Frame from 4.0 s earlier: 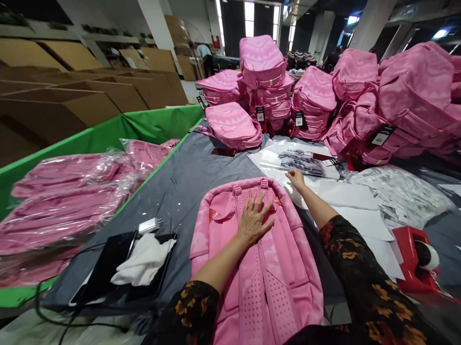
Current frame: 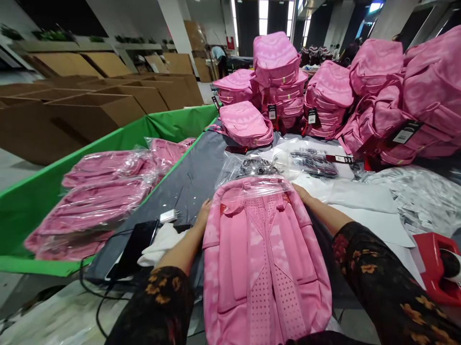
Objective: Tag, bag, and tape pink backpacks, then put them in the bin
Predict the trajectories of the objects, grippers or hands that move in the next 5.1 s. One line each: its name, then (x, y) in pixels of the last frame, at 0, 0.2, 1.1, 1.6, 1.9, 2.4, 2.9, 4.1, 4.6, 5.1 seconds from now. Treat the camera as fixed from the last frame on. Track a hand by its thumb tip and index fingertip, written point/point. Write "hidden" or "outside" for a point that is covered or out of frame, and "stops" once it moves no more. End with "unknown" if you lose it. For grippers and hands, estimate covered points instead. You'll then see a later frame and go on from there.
pink backpack: (265, 259) (265, 259) (276, 267) (272, 274) (264, 236) (257, 199) stops
clear plastic bag: (254, 178) (252, 176) (273, 275) (272, 282) (265, 246) (257, 216) (257, 216) (263, 221) (283, 229) (260, 222)
left hand: (219, 202)/(219, 203) (217, 203)/(214, 211) outside outside (224, 309)/(228, 320) (259, 289)/(262, 283) (296, 268)/(283, 269) (307, 298)/(316, 303) unknown
right hand: (286, 192)/(283, 190) (284, 192)/(284, 183) outside/(354, 337) outside (323, 282)/(325, 285) (318, 265)/(319, 273) (309, 274)/(305, 270) (323, 278)/(319, 261) (341, 226)/(331, 218) (346, 267)/(344, 267)

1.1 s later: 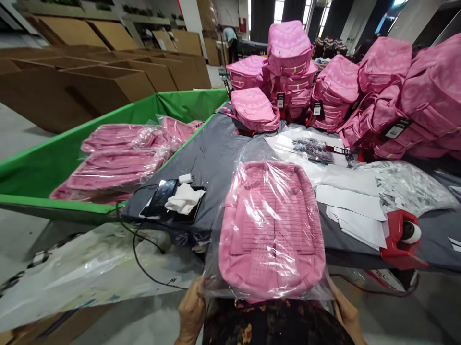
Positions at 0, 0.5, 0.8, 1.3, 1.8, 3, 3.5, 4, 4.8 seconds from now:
pink backpack: (272, 228) (268, 230) (265, 200) (261, 172) stops
clear plastic bag: (269, 230) (268, 233) (265, 203) (259, 184) (260, 182) (264, 183) (277, 183) (261, 189) (262, 189)
left hand: (201, 286)/(210, 278) (218, 276)/(221, 280) (231, 244)/(233, 254) (257, 237)/(259, 237) (288, 223)/(277, 226) (294, 248)/(301, 252) unknown
right hand: (335, 293)/(327, 276) (318, 290)/(325, 301) (308, 234)/(309, 238) (305, 227)/(306, 235) (298, 232)/(295, 231) (308, 231)/(307, 218) (325, 189)/(319, 184) (328, 230)/(326, 230) (334, 252)/(337, 253)

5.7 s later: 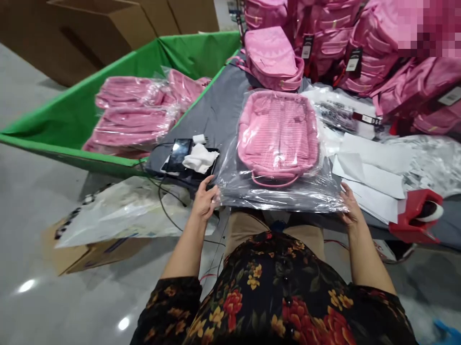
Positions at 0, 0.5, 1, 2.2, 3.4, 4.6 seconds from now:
left hand: (219, 185)/(217, 181) (218, 184)/(218, 189) (231, 165)/(228, 167) (275, 173)/(268, 175) (273, 181)/(269, 181) (276, 174)/(272, 163)
right hand: (337, 192)/(339, 189) (346, 183)/(342, 190) (340, 171)/(335, 176) (344, 173)/(337, 178) (353, 180)/(347, 182) (357, 182)/(351, 185)

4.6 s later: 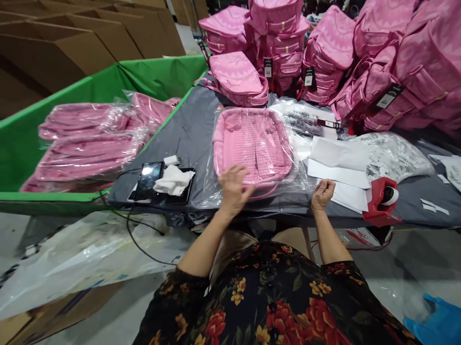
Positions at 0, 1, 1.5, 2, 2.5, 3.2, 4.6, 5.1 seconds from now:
clear plastic bag: (254, 158) (257, 154) (253, 154) (255, 156) (255, 155) (253, 153) (245, 154) (244, 155)
left hand: (253, 184)/(248, 174) (254, 178)/(249, 182) (254, 180)/(252, 183) (254, 180)/(252, 181) (254, 179)/(252, 181) (254, 179)/(251, 181) (230, 180)/(229, 181) (229, 181)/(228, 183)
right hand: (326, 179)/(323, 183) (314, 168)/(313, 175) (388, 205)/(388, 208) (394, 208)/(398, 214) (359, 200)/(364, 216) (270, 167)/(278, 161) (392, 207)/(390, 215) (352, 206)/(355, 217)

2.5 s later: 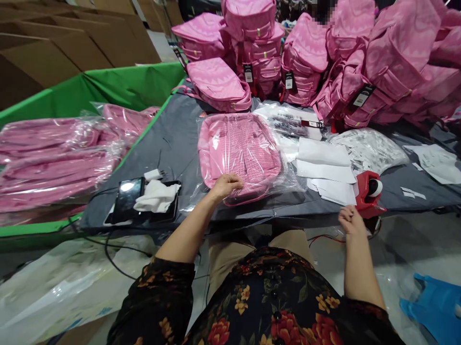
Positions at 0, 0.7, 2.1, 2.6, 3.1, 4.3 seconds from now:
pink backpack: (239, 155) (238, 154) (232, 155) (231, 156) (238, 154) (251, 159)
clear plastic bag: (242, 160) (240, 159) (232, 159) (232, 161) (241, 157) (250, 163)
left hand: (243, 185)/(241, 187) (243, 185)/(241, 188) (219, 189)/(217, 189) (217, 190)/(216, 191) (220, 186)/(220, 188) (228, 172)/(225, 162)
right hand: (346, 195)/(352, 210) (259, 171)/(266, 165) (375, 199)/(374, 206) (341, 201)/(344, 212) (225, 185)/(230, 181) (269, 196)/(284, 178)

